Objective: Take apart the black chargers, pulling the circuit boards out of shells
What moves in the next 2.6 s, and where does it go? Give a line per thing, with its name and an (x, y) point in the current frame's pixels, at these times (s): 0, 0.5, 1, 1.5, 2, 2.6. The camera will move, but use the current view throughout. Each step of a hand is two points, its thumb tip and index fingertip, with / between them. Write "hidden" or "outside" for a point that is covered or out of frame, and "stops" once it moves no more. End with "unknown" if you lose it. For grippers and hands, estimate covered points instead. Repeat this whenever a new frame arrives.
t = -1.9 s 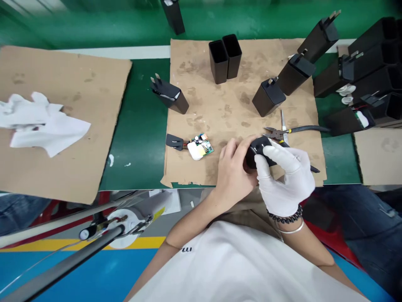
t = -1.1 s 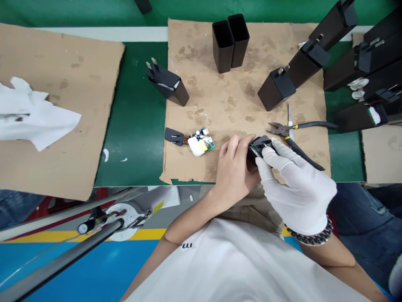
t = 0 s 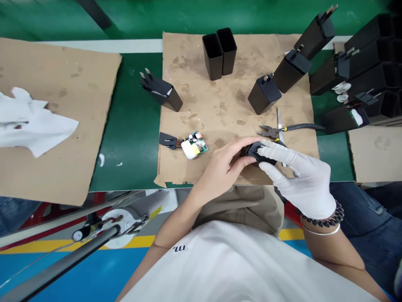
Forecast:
black charger with plug prongs: (259, 154) (261, 154) (251, 156) (256, 156) (246, 154) (252, 159)
left hand: (254, 156)/(264, 140) (250, 158)/(258, 144) (229, 153)/(239, 141) (246, 150)/(262, 146) (223, 147)/(231, 142) (239, 153)/(252, 151)
right hand: (259, 162)/(256, 151) (255, 160)/(252, 154) (250, 163)/(244, 154) (253, 163)/(250, 155) (248, 165)/(243, 159) (252, 169)/(250, 151)

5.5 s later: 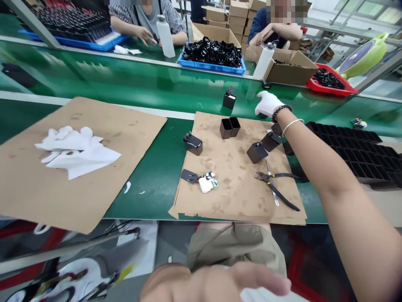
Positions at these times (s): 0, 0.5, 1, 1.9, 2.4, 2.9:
black charger shell: (234, 127) (239, 144) (249, 237) (251, 222) (245, 197) (250, 195)
circuit board with wired plug cap: (208, 181) (208, 181) (208, 181) (244, 167) (270, 178) (303, 197)
right hand: (251, 113)/(253, 102) (246, 151)/(225, 136) (235, 207)/(215, 210) (249, 159)/(241, 156) (272, 188)/(273, 170) (298, 211)/(320, 195)

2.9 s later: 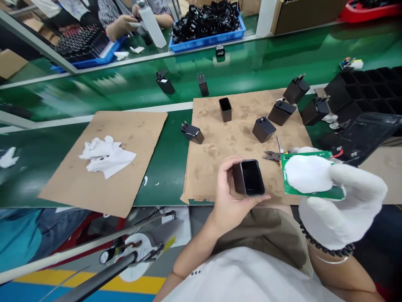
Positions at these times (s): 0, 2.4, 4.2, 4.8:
black charger shell: (249, 178) (250, 179) (196, 158) hidden
black charger shell: (225, 109) (225, 109) (225, 109) (221, 154)
circuit board with wired plug cap: (311, 174) hidden (194, 155) hidden
circuit board with wired plug cap: (352, 64) (352, 64) (244, 117) hidden
left hand: (274, 199)/(241, 161) (272, 207)/(253, 162) (220, 120)/(220, 96) (236, 163)/(226, 150)

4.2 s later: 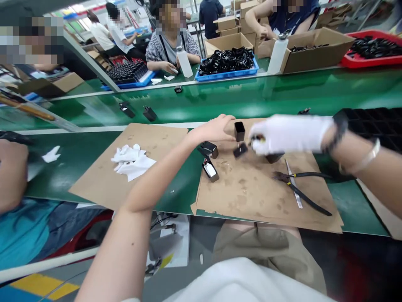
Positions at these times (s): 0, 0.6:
black charger shell: (239, 132) (238, 170)
left hand: (234, 141)/(236, 121) (249, 179)/(241, 167)

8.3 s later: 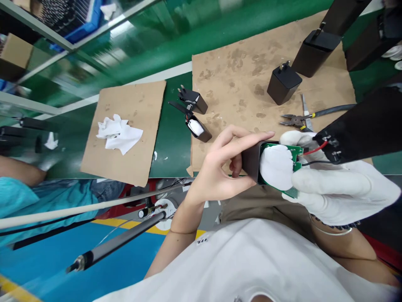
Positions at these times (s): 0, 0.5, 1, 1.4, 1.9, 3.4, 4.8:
black charger shell: (254, 162) (255, 163) (256, 160) (265, 157) (245, 134) (257, 135) (267, 139)
circuit board with wired plug cap: hidden hidden (267, 161) (266, 158) (260, 138) hidden hidden
left hand: (263, 174)/(278, 136) (263, 175)/(273, 137) (267, 178)/(266, 142) (274, 181)/(267, 139) (237, 142)/(259, 126) (239, 151)/(238, 130) (263, 141)/(273, 130)

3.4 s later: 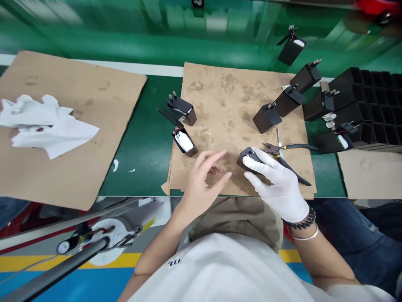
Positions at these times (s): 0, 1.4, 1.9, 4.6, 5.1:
black charger shell: (185, 143) (185, 143) (185, 143) (185, 143) (196, 151)
black charger shell: (250, 160) (265, 160) (267, 167) (255, 5) (255, 5)
circuit board with wired plug cap: (183, 141) (183, 141) (183, 141) (183, 141) (199, 148)
left hand: (228, 171)/(230, 151) (252, 164)/(260, 156) (248, 160)/(256, 154) (283, 252)/(292, 251) (213, 157)/(196, 138)
right hand: (248, 167)/(240, 157) (253, 176)/(253, 164) (255, 174)/(255, 165) (278, 152)/(271, 146) (271, 169)/(267, 159)

